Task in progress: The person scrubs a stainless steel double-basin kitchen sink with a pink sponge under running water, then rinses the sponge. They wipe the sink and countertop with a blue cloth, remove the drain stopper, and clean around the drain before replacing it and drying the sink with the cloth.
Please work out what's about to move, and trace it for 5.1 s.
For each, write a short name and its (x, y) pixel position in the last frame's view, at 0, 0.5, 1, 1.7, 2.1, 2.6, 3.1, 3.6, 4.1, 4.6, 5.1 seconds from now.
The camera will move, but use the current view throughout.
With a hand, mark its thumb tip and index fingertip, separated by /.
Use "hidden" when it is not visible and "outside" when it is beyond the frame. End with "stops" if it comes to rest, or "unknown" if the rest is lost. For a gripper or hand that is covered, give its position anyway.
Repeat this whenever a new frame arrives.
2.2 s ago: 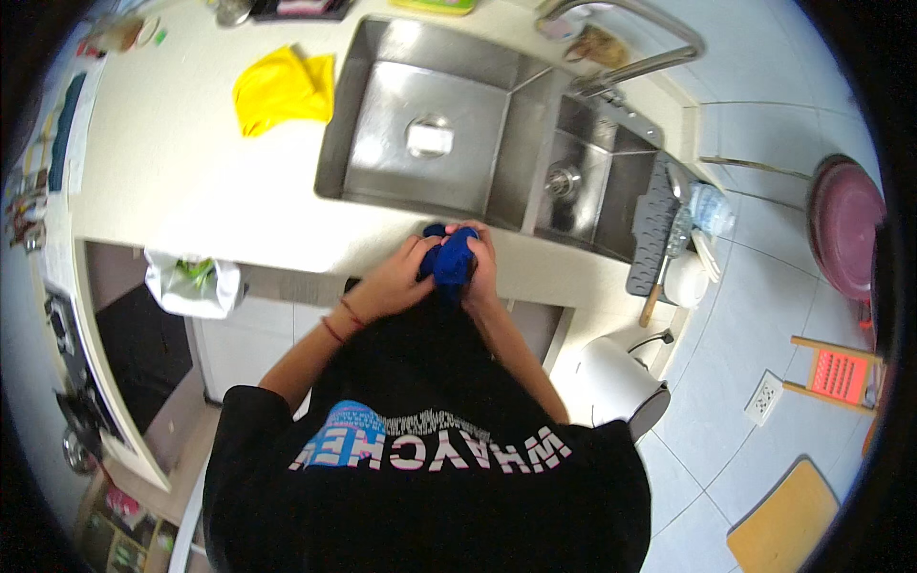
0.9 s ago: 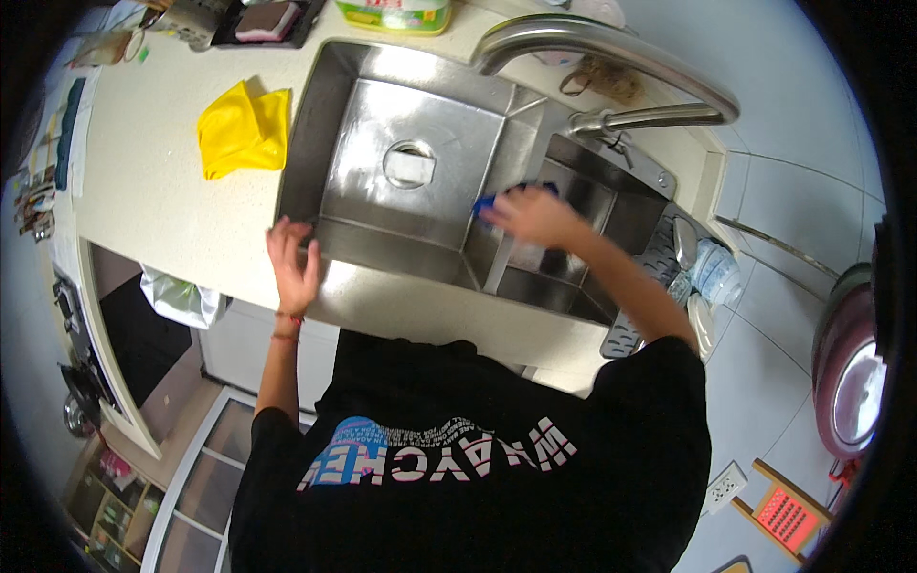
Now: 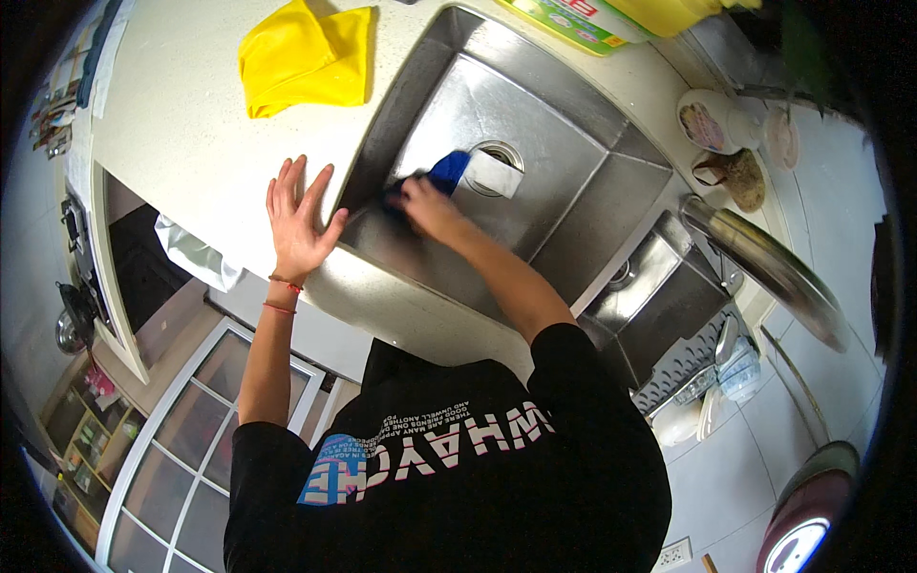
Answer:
white sponge pad: (493, 175) (489, 192) (535, 372) (561, 319) (528, 198) (554, 156) (548, 151) (562, 167) (548, 165) (575, 168) (568, 163)
left hand: (341, 212)/(328, 170) (339, 204)/(331, 167) (342, 188)/(330, 151) (347, 188)/(335, 151) (344, 194)/(334, 160) (343, 198)/(334, 163) unknown
right hand: (398, 201)/(401, 186) (493, 209)/(506, 172) (532, 374)/(565, 352) (624, 324)/(590, 275) (581, 157)/(538, 169) (572, 115)/(565, 145) (583, 117)/(548, 109) (588, 133)/(578, 163) (540, 149)/(568, 115) (593, 134)/(573, 148) (591, 139)/(588, 164)

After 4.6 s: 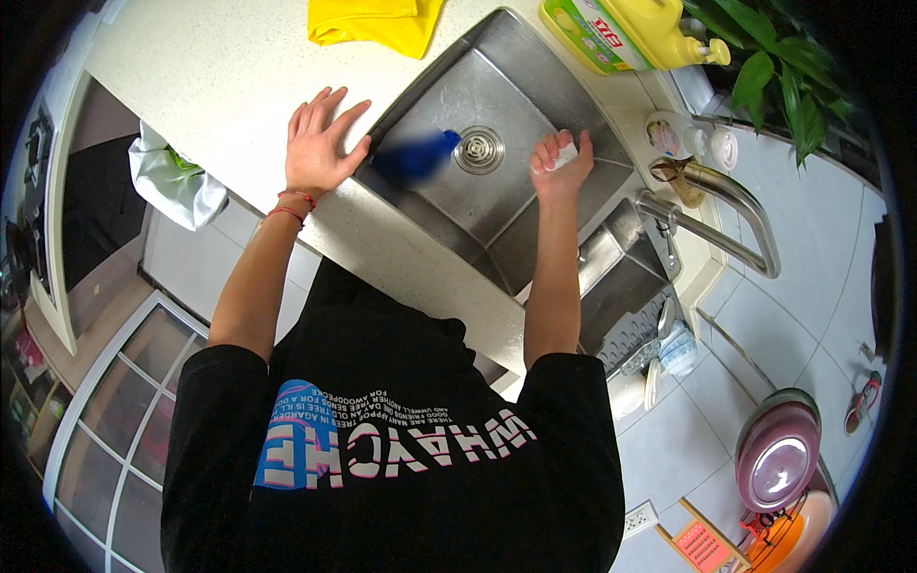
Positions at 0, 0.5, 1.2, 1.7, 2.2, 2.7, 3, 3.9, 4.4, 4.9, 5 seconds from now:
white sponge pad: (563, 153) (559, 148) (552, 142) (510, 170) (513, 183) (520, 184) (518, 182) (516, 194) (527, 200) (538, 183) (539, 191)
right hand: (579, 131)/(564, 138) (577, 135)/(571, 153) (566, 134)/(567, 125) (510, 184)/(530, 151) (506, 196)/(519, 172) (527, 189)/(535, 164) (522, 190)/(533, 167) (520, 205)/(520, 202) (530, 221)/(543, 186) (544, 191)/(548, 177) (545, 194)/(548, 180)

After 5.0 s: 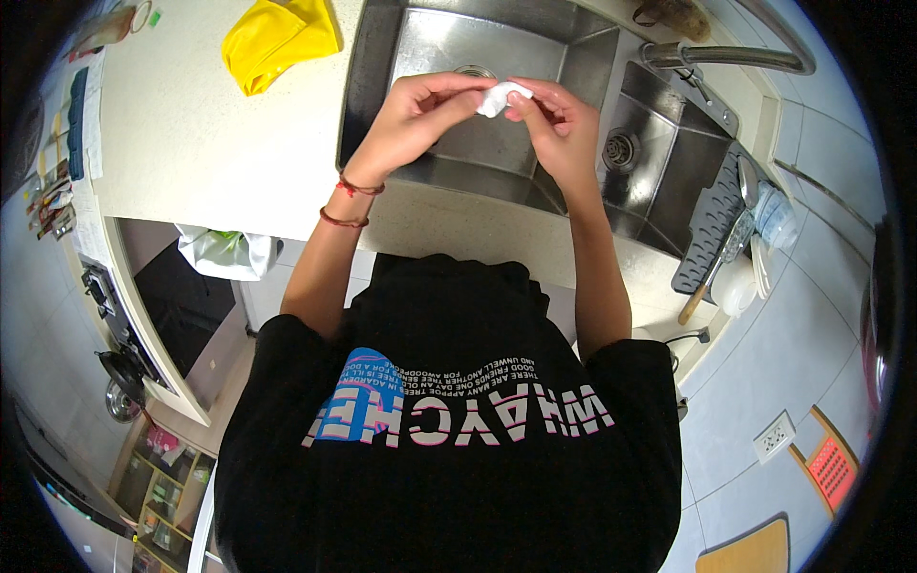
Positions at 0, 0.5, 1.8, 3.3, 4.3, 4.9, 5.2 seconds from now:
white sponge pad: (502, 96) (491, 107) (486, 101) (538, 160) (557, 217) (584, 252) (584, 252)
left hand: (480, 103)/(493, 85) (488, 128)/(500, 87) (480, 109)/(486, 89) (555, 162)/(557, 155) (559, 211)/(563, 196) (360, 144)/(343, 121) (345, 131)/(340, 104)
right hand: (511, 95)/(507, 80) (498, 108)/(495, 89) (491, 111)/(488, 88) (556, 187)/(566, 158) (567, 221)/(580, 204) (519, 186)/(522, 173) (411, 147)/(398, 136)

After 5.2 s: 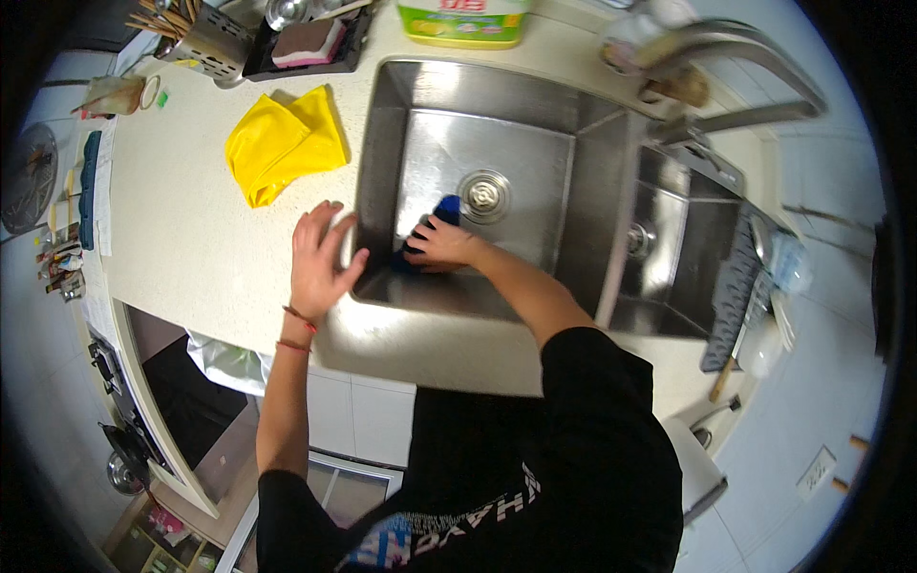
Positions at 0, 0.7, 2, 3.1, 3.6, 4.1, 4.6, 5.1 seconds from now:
blue cloth: (436, 226) (443, 249) (399, 95) (610, 148) (562, 268) (535, 282) (528, 198) (541, 186)
left hand: (358, 249)/(351, 219) (351, 247)/(352, 215) (347, 246)/(347, 214) (350, 240)/(355, 207) (353, 240)/(356, 210) (515, 300)/(548, 212) (457, 209)/(432, 180) (466, 172)/(422, 135)
right hand: (425, 258)/(412, 247) (450, 228)/(453, 213) (427, 114)/(411, 103) (621, 210)/(623, 197) (578, 264)/(569, 243) (524, 323)/(522, 216) (582, 259)/(611, 192) (632, 192)/(633, 162)

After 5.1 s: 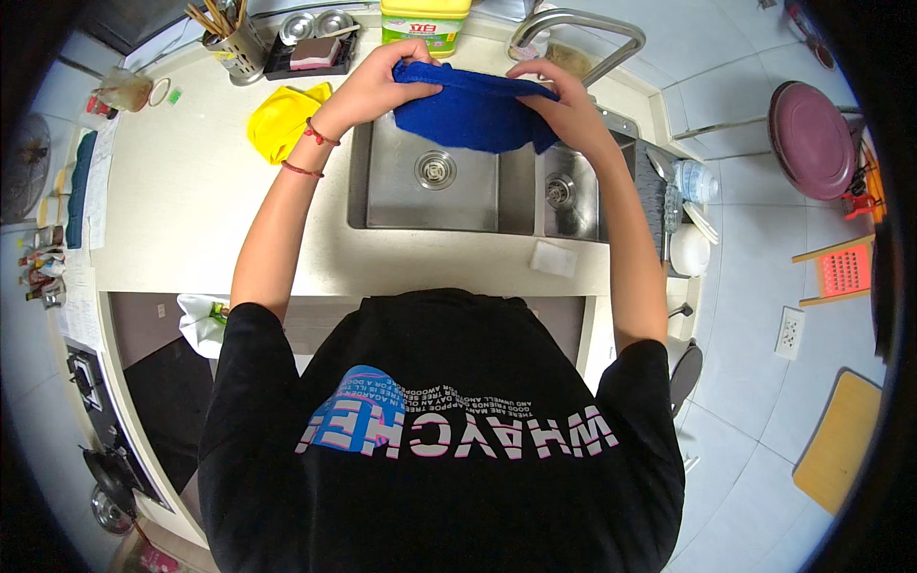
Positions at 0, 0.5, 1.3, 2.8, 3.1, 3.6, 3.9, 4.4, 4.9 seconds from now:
blue cloth: (473, 110) (454, 127) (429, 249) (452, 226) (452, 190) (458, 196) (431, 179) (463, 164) (454, 155)
left hand: (438, 93)/(418, 77) (409, 103)/(393, 98) (369, 233)/(379, 212) (438, 241)/(441, 222) (457, 180)/(453, 164) (432, 180)/(444, 163) (422, 193)/(419, 187) (432, 160)/(451, 138) (447, 154)/(456, 134)
right hand: (517, 95)/(514, 83) (533, 114)/(522, 95) (476, 229)/(482, 215) (452, 239)/(452, 216) (439, 206)/(432, 186) (433, 191)/(436, 188) (441, 182)/(435, 174) (453, 159)/(447, 172) (459, 133)/(451, 155)

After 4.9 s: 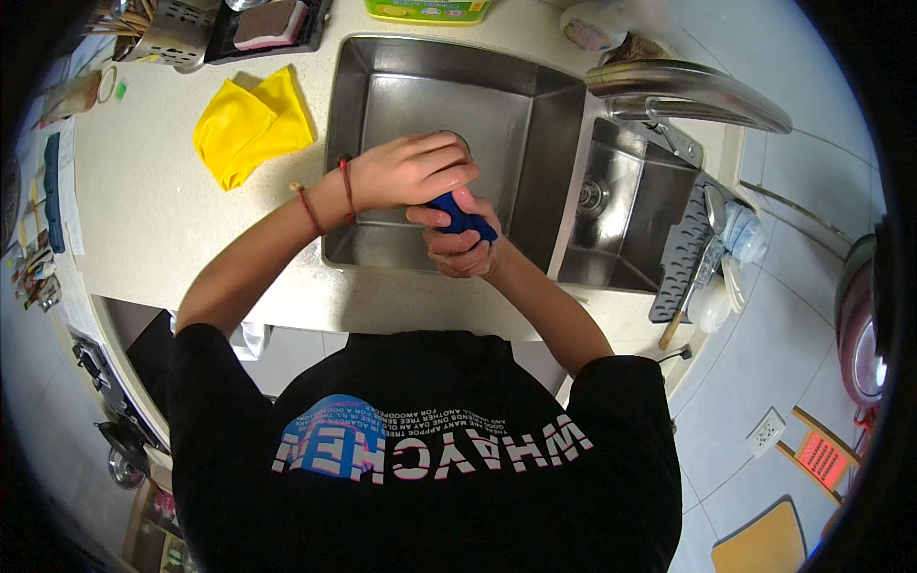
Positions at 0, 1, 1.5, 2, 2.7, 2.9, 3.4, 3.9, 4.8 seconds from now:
blue cloth: (456, 212) (434, 189) (496, 177) (437, 242) (441, 180) (469, 176) (465, 134) (384, 194) (488, 237)
left hand: (448, 202)/(464, 170) (431, 214)/(429, 204) (435, 187)/(459, 144) (434, 215)/(440, 196) (436, 210)/(431, 196) (442, 216)/(452, 170) (358, 204)/(368, 175) (339, 209)/(346, 196) (335, 203)/(344, 193)
right hand: (466, 185)/(450, 220) (449, 190)/(430, 163) (497, 169)/(477, 174) (431, 231)/(421, 259) (461, 186)/(444, 165) (488, 195)/(485, 179) (461, 138)/(471, 130) (397, 180)/(392, 163) (503, 231)/(484, 218)

